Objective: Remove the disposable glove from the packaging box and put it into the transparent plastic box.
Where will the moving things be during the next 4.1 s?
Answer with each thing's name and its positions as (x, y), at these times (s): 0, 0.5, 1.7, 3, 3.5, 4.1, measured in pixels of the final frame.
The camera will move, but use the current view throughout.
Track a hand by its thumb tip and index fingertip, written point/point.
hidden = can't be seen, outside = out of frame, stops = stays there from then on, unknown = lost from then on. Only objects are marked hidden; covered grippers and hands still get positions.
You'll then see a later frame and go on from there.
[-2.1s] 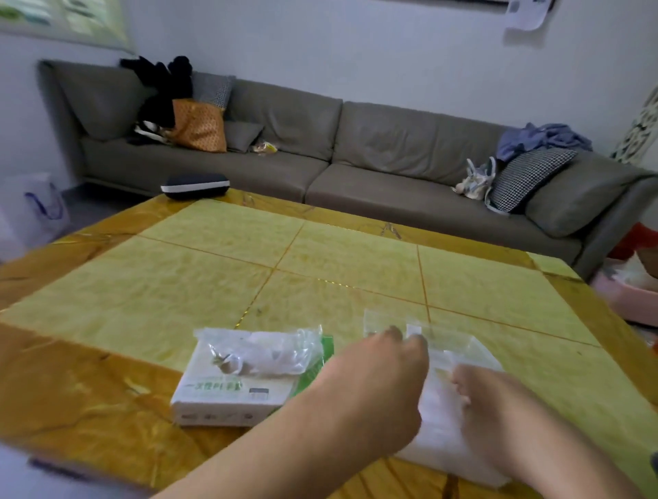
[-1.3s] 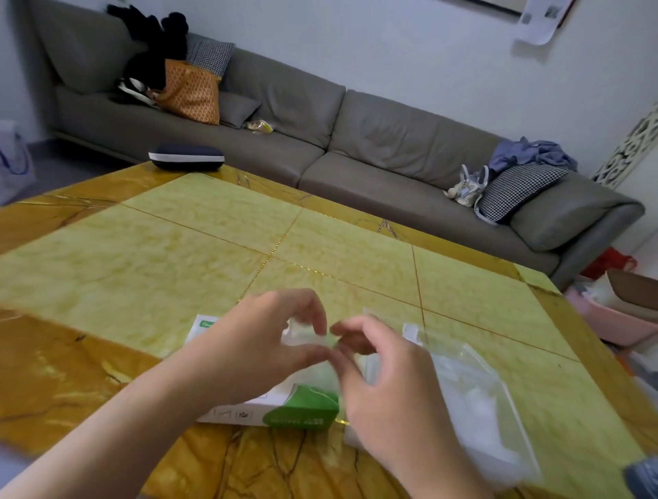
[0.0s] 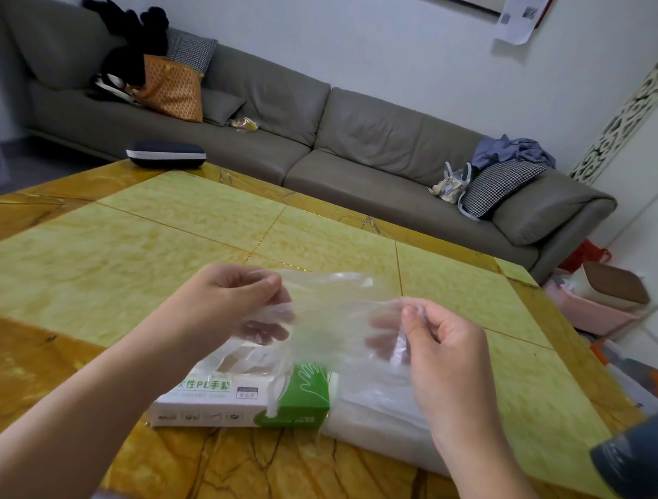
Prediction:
clear disposable glove: (329, 324) (375, 310) (403, 340) (426, 354) (440, 375) (445, 389)
left hand: (278, 282)/(284, 309) (261, 332)/(287, 300) (363, 348)/(347, 353) (352, 303)/(365, 298) (368, 303)/(362, 289) (413, 408)/(410, 371)
right hand: (415, 306)/(385, 310) (470, 297)/(448, 297) (475, 299)/(451, 304) (498, 318)/(478, 331) (494, 341)/(484, 357) (471, 349)/(477, 366)

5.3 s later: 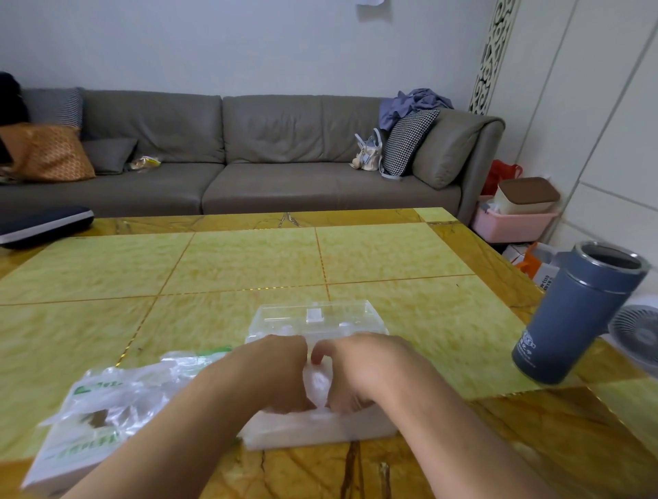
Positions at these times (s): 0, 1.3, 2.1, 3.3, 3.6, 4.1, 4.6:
clear disposable glove: (149, 389) (149, 389) (129, 333) (292, 342) (328, 352) (338, 368) (317, 379)
left hand: (311, 395)/(305, 361) (284, 395)/(301, 363) (139, 332)/(160, 334) (257, 307)/(270, 284) (324, 368)/(317, 336) (306, 398)/(306, 359) (310, 398)/(310, 366)
right hand: (339, 395)/(312, 357) (344, 393)/(354, 387) (292, 341)/(265, 344) (364, 299)/(364, 337) (366, 316)/(383, 344) (395, 333)/(389, 335) (331, 363)/(326, 352)

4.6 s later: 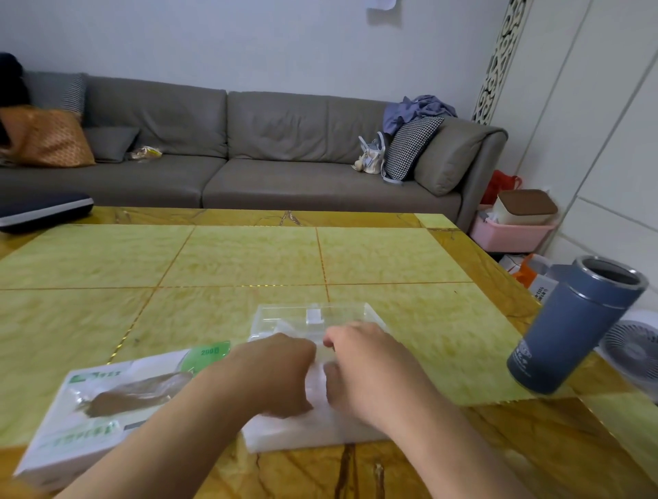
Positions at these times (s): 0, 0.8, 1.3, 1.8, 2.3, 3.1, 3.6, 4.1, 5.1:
clear disposable glove: (319, 379) (326, 378) (324, 377) (333, 380) (331, 376) hidden hidden hidden hidden
clear disposable glove: hidden hidden hidden hidden hidden (150, 392) (149, 392) (135, 390) (100, 339)
left hand: (308, 397)/(309, 366) (300, 378)/(288, 372) (307, 377)/(292, 370) (315, 390)/(300, 395) (325, 401)/(301, 395) (124, 391)/(143, 367) (156, 362)/(149, 366) (140, 363)/(136, 353) (6, 286)/(33, 285)
right hand: (332, 363)/(326, 352) (360, 390)/(356, 363) (357, 391)/(358, 391) (344, 397)/(357, 393) (352, 393)/(354, 386) (195, 437)/(157, 383) (169, 452)/(141, 413) (163, 448)/(137, 399) (149, 440)/(140, 399)

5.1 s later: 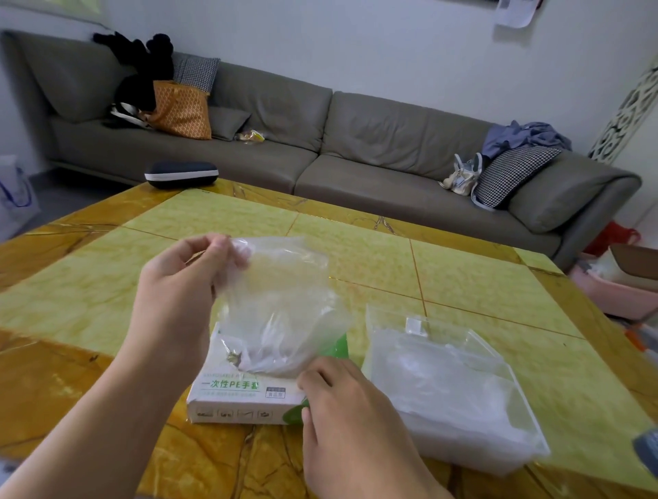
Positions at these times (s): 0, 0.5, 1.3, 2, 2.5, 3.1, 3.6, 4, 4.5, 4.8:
clear disposable glove: (278, 303) (308, 305) (402, 394) (439, 361) (458, 378) (464, 392) (456, 389) (456, 396) stops
left hand: (223, 241)/(237, 244) (308, 277)/(309, 252) (392, 367)/(386, 324) (322, 275)/(318, 252) (453, 376)/(437, 334) (447, 401)/(430, 365) (458, 409)/(444, 374) (439, 411)/(425, 369) (422, 409)/(412, 338) (429, 390)/(434, 381)
right hand: (300, 405)/(291, 365) (426, 300)/(401, 293) (443, 343)/(455, 355) (509, 323)/(506, 335) (495, 357)/(511, 380) (518, 378)/(524, 383) (487, 375)/(476, 377) (503, 426)/(500, 426) (473, 426)/(462, 396) (481, 422)/(468, 401)

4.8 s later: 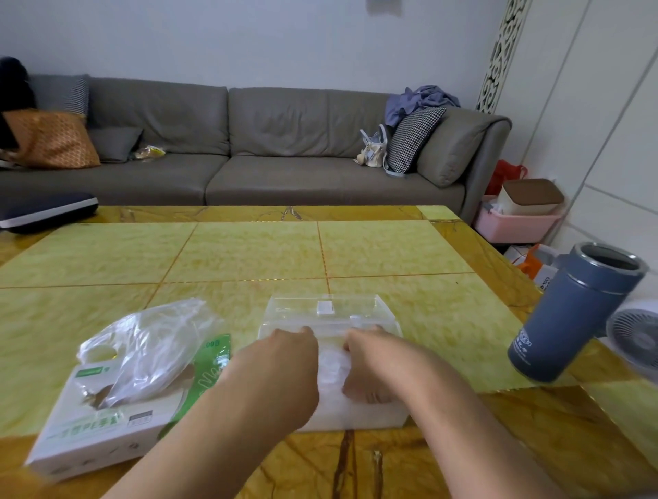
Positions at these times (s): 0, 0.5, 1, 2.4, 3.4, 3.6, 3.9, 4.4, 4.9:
clear disposable glove: (150, 348) (150, 348) (150, 348) (88, 306) (223, 329) (238, 324) (238, 311) (216, 329) (255, 303)
left hand: (300, 367)/(303, 357) (302, 365)/(300, 357) (301, 371)/(299, 358) (85, 273)/(110, 273) (225, 328)/(226, 317) (201, 340)/(219, 341) (178, 348)/(199, 337) (176, 312)/(198, 311) (249, 389)/(255, 379)
right hand: (362, 380)/(356, 364) (365, 379)/(358, 369) (340, 370)/(346, 359) (306, 318)/(282, 317) (265, 304)/(268, 315) (286, 295)/(286, 309) (313, 283)/(299, 301) (287, 290)/(281, 300) (287, 266)/(291, 315)

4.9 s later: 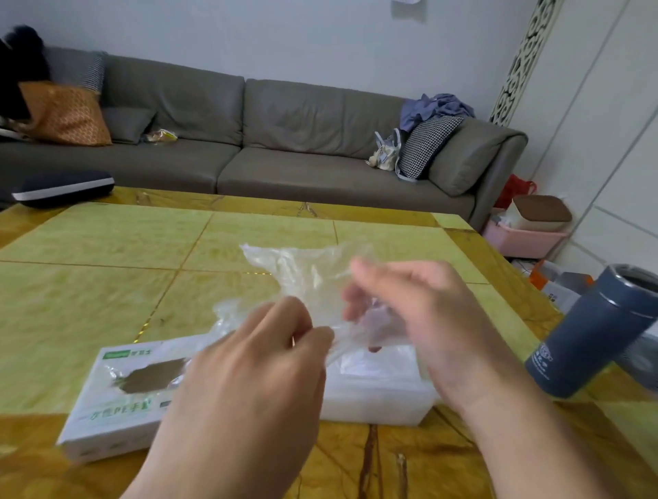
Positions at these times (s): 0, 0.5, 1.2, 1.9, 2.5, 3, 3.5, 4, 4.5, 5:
clear disposable glove: (319, 298) (370, 342) (373, 348) (356, 359) (363, 364) (359, 363) (361, 354) hidden hidden hidden
clear disposable glove: (214, 334) (214, 334) (214, 334) (214, 334) (214, 334) (214, 334) (214, 334) (216, 313) (219, 289) (288, 351)
left hand: (298, 383)/(309, 374) (367, 331)/(366, 305) (358, 368)/(360, 341) (348, 372)/(351, 381) (360, 351)/(347, 322) (340, 375)/(319, 342) (345, 364)/(329, 367) (300, 325)/(295, 299) (201, 281)/(215, 299) (250, 315)/(276, 333)
right hand: (352, 264)/(347, 314) (403, 309)/(407, 335) (424, 337)/(426, 300) (373, 379)/(361, 346) (370, 386)/(365, 351) (381, 392)/(363, 357) (390, 369)/(355, 329) (392, 332)/(364, 327) (350, 326)/(325, 317) (313, 305)/(315, 319)

